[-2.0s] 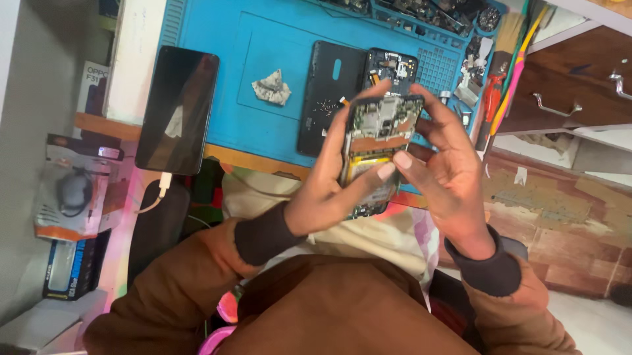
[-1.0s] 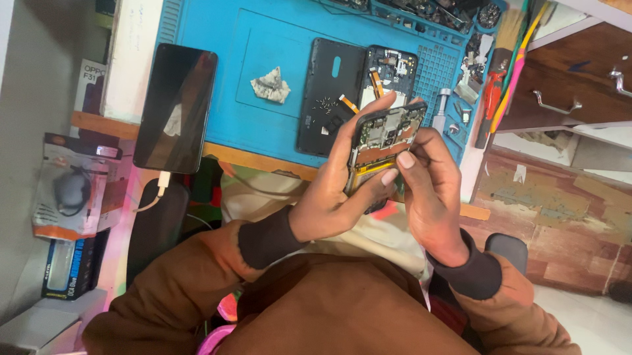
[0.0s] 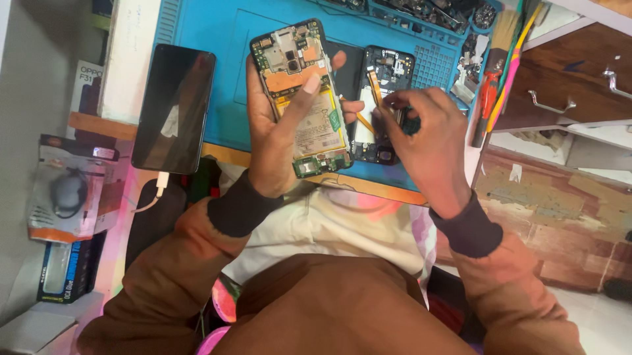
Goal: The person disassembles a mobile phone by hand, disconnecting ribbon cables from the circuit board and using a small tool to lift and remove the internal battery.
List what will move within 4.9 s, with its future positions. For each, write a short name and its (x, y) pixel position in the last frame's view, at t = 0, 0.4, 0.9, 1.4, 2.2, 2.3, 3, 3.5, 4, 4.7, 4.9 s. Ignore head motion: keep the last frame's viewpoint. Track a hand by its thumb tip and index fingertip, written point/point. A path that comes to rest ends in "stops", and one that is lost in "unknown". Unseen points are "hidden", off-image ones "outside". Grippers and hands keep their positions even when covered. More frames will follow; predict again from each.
opened phone with exposed battery and circuit board: (301, 99) (307, 98) (307, 100) (314, 103) (330, 107) (329, 108) (329, 105) (319, 100) stops
straight orange ribbon cable: (376, 92) (379, 100) (378, 110) (377, 107) (340, 140) (334, 142) (336, 137) (320, 133) (312, 124) stops
left hand: (311, 83)/(296, 44) (308, 80)/(301, 43) (310, 83)/(302, 47) (305, 79)/(312, 53) (315, 86)/(324, 54) (314, 85)/(325, 54) (333, 103)/(321, 41) (337, 115)/(311, 44) (339, 121)/(303, 49) (340, 122)/(301, 45) (341, 122)/(296, 40)
right hand: (383, 110)/(393, 98) (397, 125)/(404, 107) (398, 128)/(402, 111) (390, 119)/(397, 111) (356, 147)/(356, 142) (350, 152)/(350, 145) (351, 144)/(356, 137) (359, 157)/(382, 105) (345, 172)/(360, 102) (348, 166)/(367, 102) (346, 167)/(366, 103)

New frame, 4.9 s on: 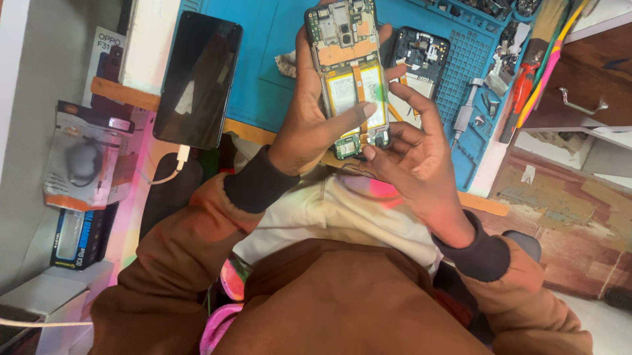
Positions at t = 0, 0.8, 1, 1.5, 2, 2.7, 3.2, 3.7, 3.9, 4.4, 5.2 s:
opened phone with exposed battery and circuit board: (351, 78) (348, 76) (347, 75) (348, 77) (364, 79) (411, 136) (407, 136) (337, 80) (348, 89) (360, 93) (365, 90)
straight orange ribbon cable: (360, 103) (360, 98) (361, 98) (362, 100) (372, 103) (403, 160) (401, 156) (338, 108) (348, 118) (359, 118) (367, 123)
wide bent orange ribbon cable: (404, 80) (404, 80) (404, 80) (404, 80) (404, 80) (404, 80) (404, 80) (404, 80) (410, 87) (425, 95) (382, 118)
left hand: (369, 106)/(330, 12) (370, 110)/(305, 3) (373, 114)/(297, 2) (375, 123)/(298, 4) (382, 122)/(323, 3) (405, 175)/(385, 59) (410, 171)/(387, 60) (343, 83)/(306, 4) (346, 87)/(319, 12) (337, 69)/(334, 12) (376, 94)/(332, 17)
right hand: (369, 155)/(395, 88) (381, 161)/(390, 95) (373, 164)/(396, 87) (381, 155)/(399, 87) (384, 157)/(394, 100) (415, 128)/(423, 87) (410, 125)/(416, 95) (430, 112)/(441, 99) (413, 103)/(423, 102) (431, 113)/(429, 113) (387, 133)/(390, 130)

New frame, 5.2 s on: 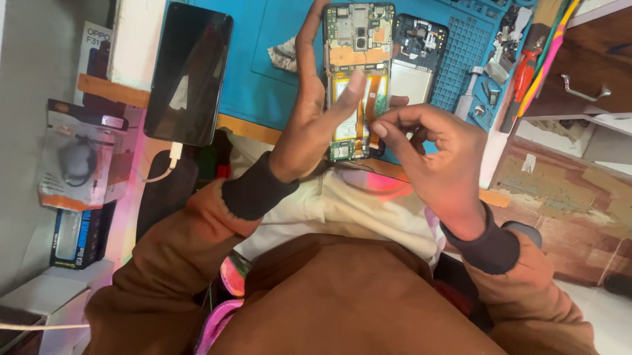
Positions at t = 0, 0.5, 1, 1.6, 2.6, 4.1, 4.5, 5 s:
opened phone with exposed battery and circuit board: (357, 81) (356, 84) (370, 94) (375, 97) (383, 101) (385, 107) stops
straight orange ribbon cable: (359, 115) (358, 96) (369, 110) (374, 110) (380, 117) (382, 119) (381, 116) (383, 124)
wide bent orange ribbon cable: (372, 109) (373, 96) (382, 112) (384, 117) (388, 122) (390, 125) (387, 123) (390, 129)
left hand: (368, 85)/(320, 6) (370, 105)/(319, 15) (378, 116)/(334, 11) (378, 122)/(344, 17) (384, 125)/(362, 22) (389, 128)/(367, 34) (388, 120)/(364, 19) (388, 135)/(374, 29)
right hand: (381, 125)/(383, 122) (384, 119)/(404, 114) (397, 99)/(412, 53) (396, 96)/(415, 60) (399, 99)/(408, 67) (399, 100)/(408, 70) (394, 99)/(401, 67) (400, 104)/(407, 83)

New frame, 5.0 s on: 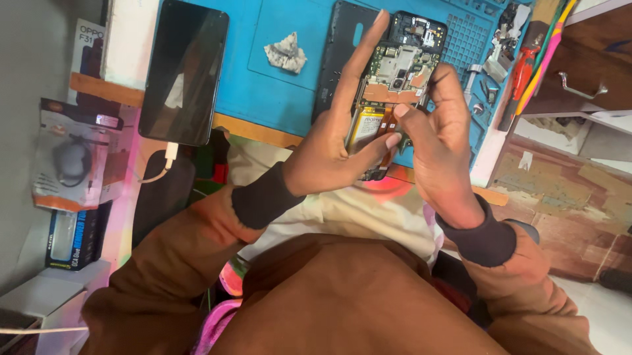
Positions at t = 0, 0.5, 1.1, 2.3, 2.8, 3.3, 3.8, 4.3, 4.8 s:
opened phone with exposed battery and circuit board: (386, 110) (361, 88) (345, 78) (340, 75) (336, 78) (337, 77) (340, 77) (337, 72) (337, 79)
straight orange ribbon cable: (383, 125) (364, 98) (352, 87) (351, 95) (347, 100) (348, 99) (349, 102) (346, 93) (349, 111)
wide bent orange ribbon cable: (390, 130) (375, 108) (368, 103) (365, 98) (361, 102) (362, 101) (364, 104) (359, 96) (362, 107)
left hand: (388, 136)/(374, 29) (374, 105)/(325, 8) (363, 94)/(293, 12) (374, 105)/(279, 10) (373, 113)/(268, 18) (375, 116)/(270, 21) (376, 124)/(272, 22) (368, 106)/(276, 10) (342, 77)/(302, 11)
right hand: (400, 105)/(407, 83) (424, 108)/(409, 67) (387, 134)/(377, 126) (384, 134)/(373, 116) (387, 137)/(377, 119) (388, 135)/(377, 113) (385, 140)/(381, 118) (386, 138)/(375, 116) (381, 140)/(374, 126)

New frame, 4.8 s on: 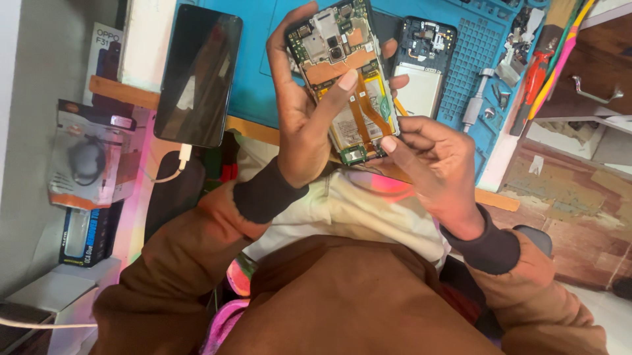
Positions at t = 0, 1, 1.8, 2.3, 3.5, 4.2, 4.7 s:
opened phone with exposed battery and circuit board: (346, 81) (331, 84) (384, 116) (387, 117) (390, 123) stops
straight orange ribbon cable: (357, 112) (339, 116) (387, 112) (389, 120) (388, 160) stops
wide bent orange ribbon cable: (370, 108) (351, 111) (395, 111) (398, 117) (399, 157) stops
narrow orange ribbon cable: (401, 107) (388, 104) (375, 123) (372, 136) (379, 139) stops
left hand: (350, 78)/(311, 13) (318, 67)/(292, 8) (387, 127)/(365, 37) (391, 130)/(370, 28) (390, 138)/(376, 31) (391, 142)/(382, 32) (392, 141)/(382, 33)
right hand: (389, 142)/(382, 128) (396, 115)/(403, 104) (381, 150)/(386, 117) (396, 140)/(408, 123) (410, 139)/(389, 117) (412, 140)/(387, 115) (413, 139)/(388, 120)

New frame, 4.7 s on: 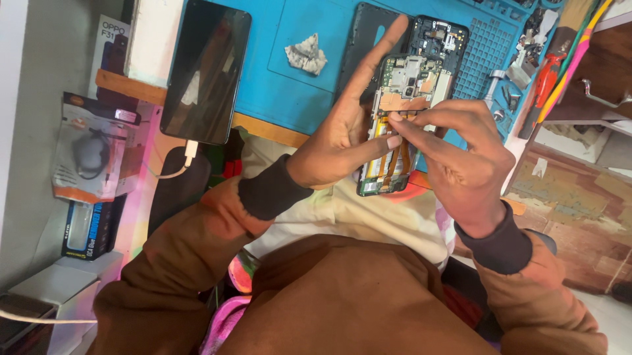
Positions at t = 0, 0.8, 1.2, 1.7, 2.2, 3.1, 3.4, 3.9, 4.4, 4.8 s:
opened phone with exposed battery and circuit board: (399, 122) (400, 121) (398, 114) (396, 116) (392, 119) (369, 79) (373, 82) stops
straight orange ribbon cable: (393, 161) (394, 162) (394, 151) (391, 155) (386, 158) (382, 102) (385, 106) stops
wide bent orange ribbon cable: (405, 156) (406, 158) (406, 149) (403, 153) (395, 163) (396, 100) (397, 104) stops
narrow orange ribbon cable: (387, 137) (386, 135) (386, 133) (383, 135) (378, 138) (365, 105) (368, 108) (370, 114) stops
left hand: (402, 141)/(394, 29) (400, 142)/(397, 23) (396, 135)/(391, 17) (396, 138)/(392, 20) (391, 139)/(390, 19) (379, 115)/outside (382, 119)/(317, 5) (388, 127)/(336, 11) (378, 122)/(322, 11) (382, 126)/(327, 11)
right hand: (422, 139)/(398, 120) (420, 145)/(395, 113) (416, 131)/(405, 112) (424, 145)/(394, 109) (413, 160)/(387, 112) (390, 157)/(385, 110) (386, 157)/(388, 116) stops

